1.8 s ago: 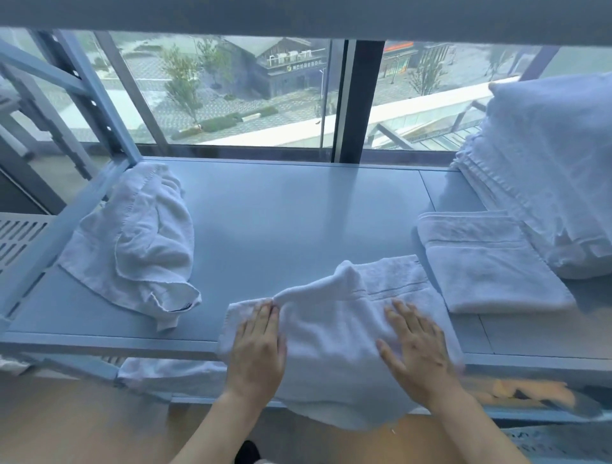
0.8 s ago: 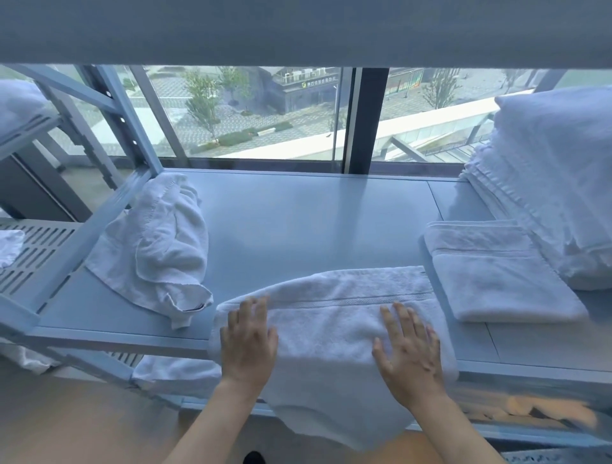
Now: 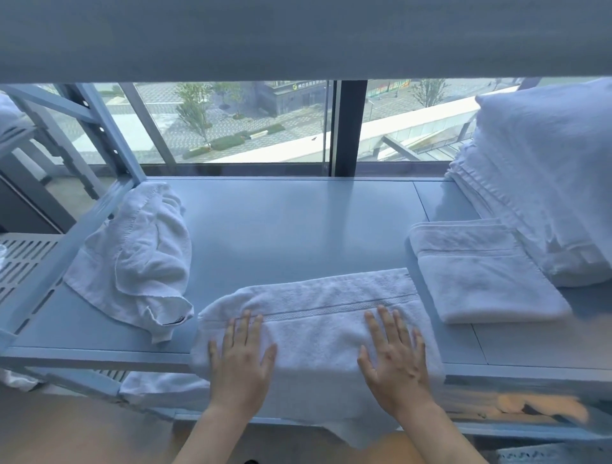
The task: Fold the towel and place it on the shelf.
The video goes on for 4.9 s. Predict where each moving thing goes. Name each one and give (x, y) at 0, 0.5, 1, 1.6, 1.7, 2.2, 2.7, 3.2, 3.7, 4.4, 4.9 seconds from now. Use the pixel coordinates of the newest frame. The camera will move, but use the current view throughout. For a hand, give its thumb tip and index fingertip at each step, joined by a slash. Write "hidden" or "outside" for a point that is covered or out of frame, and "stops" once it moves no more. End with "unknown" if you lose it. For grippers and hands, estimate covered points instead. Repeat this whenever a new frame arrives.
white hand towel with a striped border and small label: (318, 346) (328, 345) (324, 340) (311, 318) (307, 326) (307, 333) (313, 335) (308, 311) (309, 316) (309, 306) (307, 296)
left hand: (270, 344)/(258, 317) (288, 324)/(296, 301) (281, 331)/(269, 301) (292, 295)/(282, 270) (288, 317)/(278, 290) (282, 341)/(272, 309) (293, 352)/(283, 324) (287, 274)/(277, 251) (286, 279)/(276, 256) (276, 323)/(266, 292) (283, 265)/(272, 245)
right hand: (364, 348)/(368, 314) (359, 334)/(367, 300) (369, 338)/(376, 302) (353, 290)/(357, 264) (354, 310)/(354, 279) (361, 351)/(379, 310) (368, 347)/(382, 314) (362, 262)/(369, 242) (342, 328)/(347, 295) (341, 312)/(347, 280) (344, 266)/(348, 243)

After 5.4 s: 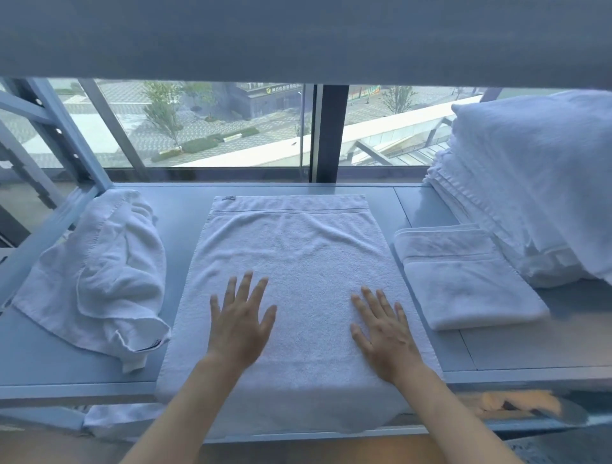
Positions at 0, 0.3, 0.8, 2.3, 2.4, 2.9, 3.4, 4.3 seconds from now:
white hand towel with a striped border and small label: (295, 311) (295, 312) (294, 311) (300, 323) (300, 323) (288, 365) outside outside
left hand: (273, 306)/(264, 277) (257, 350)/(249, 314) (257, 326)/(249, 295) (227, 394)/(222, 349) (226, 395)/(223, 352) (187, 443)/(183, 438) outside outside
right hand: (354, 323)/(356, 292) (354, 323)/(355, 292) (351, 306)/(353, 278) (381, 389)/(372, 342) (383, 388)/(373, 344) (410, 414)/(416, 412) outside outside

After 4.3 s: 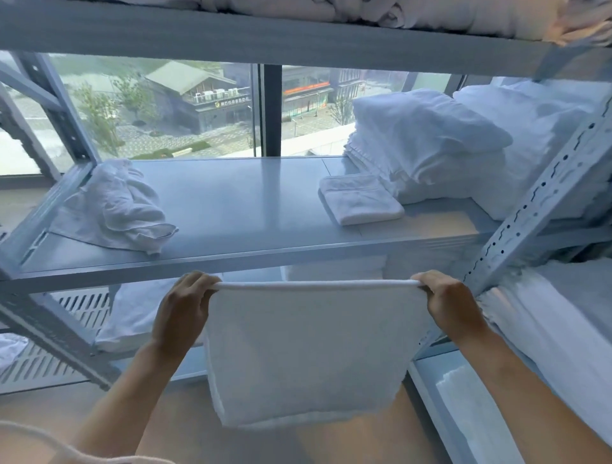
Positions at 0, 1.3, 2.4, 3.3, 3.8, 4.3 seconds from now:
white hand towel with a striped border and small label: (311, 346) (273, 247) (261, 240) (258, 232) (253, 225) (251, 222)
left hand: (209, 292)/(216, 287) (189, 229)/(202, 216) (240, 242)/(233, 230) (235, 213)/(227, 201) (235, 232)/(234, 220) (224, 238)/(223, 225)
right hand: (424, 289)/(414, 282) (345, 218)/(333, 212) (276, 236)/(276, 220) (270, 211)/(270, 197) (283, 237)/(282, 219) (278, 230)/(276, 213)

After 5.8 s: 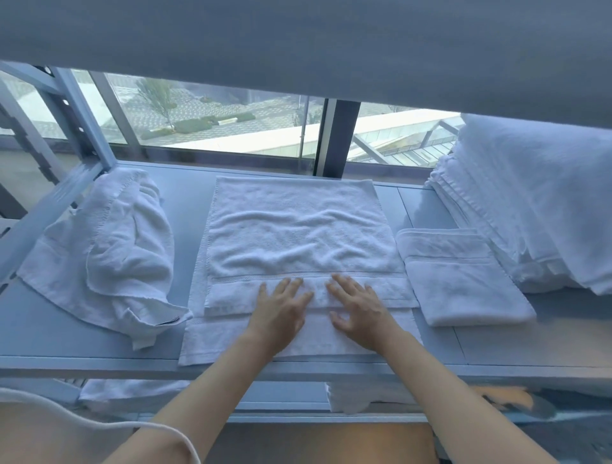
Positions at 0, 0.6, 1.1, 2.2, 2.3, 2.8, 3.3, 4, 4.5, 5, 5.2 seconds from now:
white hand towel with a striped border and small label: (298, 270) (300, 269) (296, 279) (299, 278) (297, 279) (284, 290) (279, 299) (272, 309) (279, 309) (289, 318) (291, 321)
left hand: (301, 310)/(309, 290) (222, 308)/(241, 292) (192, 326)/(214, 308) (223, 309)/(220, 285) (216, 312)/(216, 286) (233, 308)/(228, 283) (251, 335)/(252, 300) (280, 329)/(280, 297) (288, 334)/(285, 302) (254, 274)/(249, 250) (221, 259)/(208, 240)
right hand: (331, 313)/(327, 282) (396, 304)/(380, 287) (397, 322)/(382, 311) (316, 311)/(315, 282) (311, 314)/(310, 283) (296, 328)/(298, 295) (314, 271)/(317, 247) (351, 260)/(355, 239) (309, 284)/(312, 258) (314, 309)/(312, 278) (314, 310)/(312, 279)

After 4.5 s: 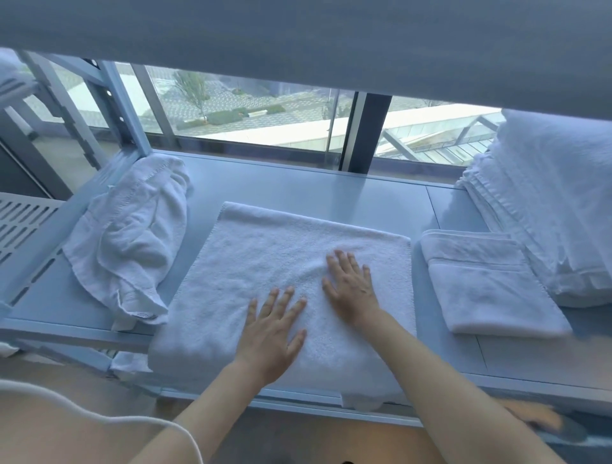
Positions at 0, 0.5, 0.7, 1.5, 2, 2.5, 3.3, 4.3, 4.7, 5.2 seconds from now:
white hand towel with a striped border and small label: (296, 301) (305, 311) (308, 314) (302, 332) (305, 331) (305, 332) (335, 397) outside outside (310, 368)
left hand: (304, 327)/(303, 295) (274, 266)/(270, 242) (243, 249)/(232, 229) (268, 369)/(266, 326) (274, 355)/(272, 315) (250, 370)/(250, 320) (216, 426)/(238, 408) outside outside (203, 327)/(215, 320)
right hand: (327, 279)/(332, 254) (331, 304)/(331, 274) (331, 305)/(331, 274) (334, 356)/(336, 320) (350, 350)/(350, 315) (366, 379)/(372, 328) (460, 445)/(435, 421) outside outside (438, 357)/(417, 336)

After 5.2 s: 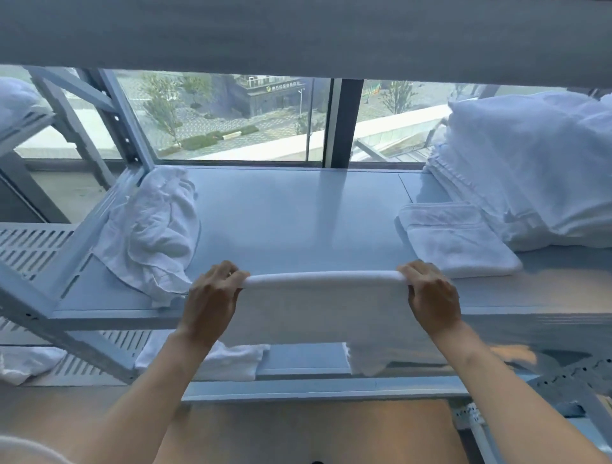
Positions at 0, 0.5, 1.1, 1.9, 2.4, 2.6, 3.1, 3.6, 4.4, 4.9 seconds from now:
white hand towel with a striped border and small label: (323, 308) (323, 282) (319, 274) (320, 279) (317, 270) (318, 275) (319, 264) (321, 251) (319, 259) (317, 264)
left hand: (234, 287)/(244, 279) (251, 240)/(266, 224) (295, 281)/(291, 259) (291, 324)/(301, 294) (301, 323)/(297, 279) (284, 322)/(296, 287) (243, 243)/(255, 239) (234, 213)/(250, 200) (260, 284)/(269, 278) (274, 253)/(269, 235)
right hand: (420, 288)/(402, 275) (389, 249)/(379, 230) (345, 272)/(342, 255) (369, 320)/(353, 291) (353, 324)/(350, 275) (367, 319)/(355, 283) (390, 243)/(386, 244) (403, 217)/(390, 210) (388, 283)/(373, 270) (356, 247)/(360, 229)

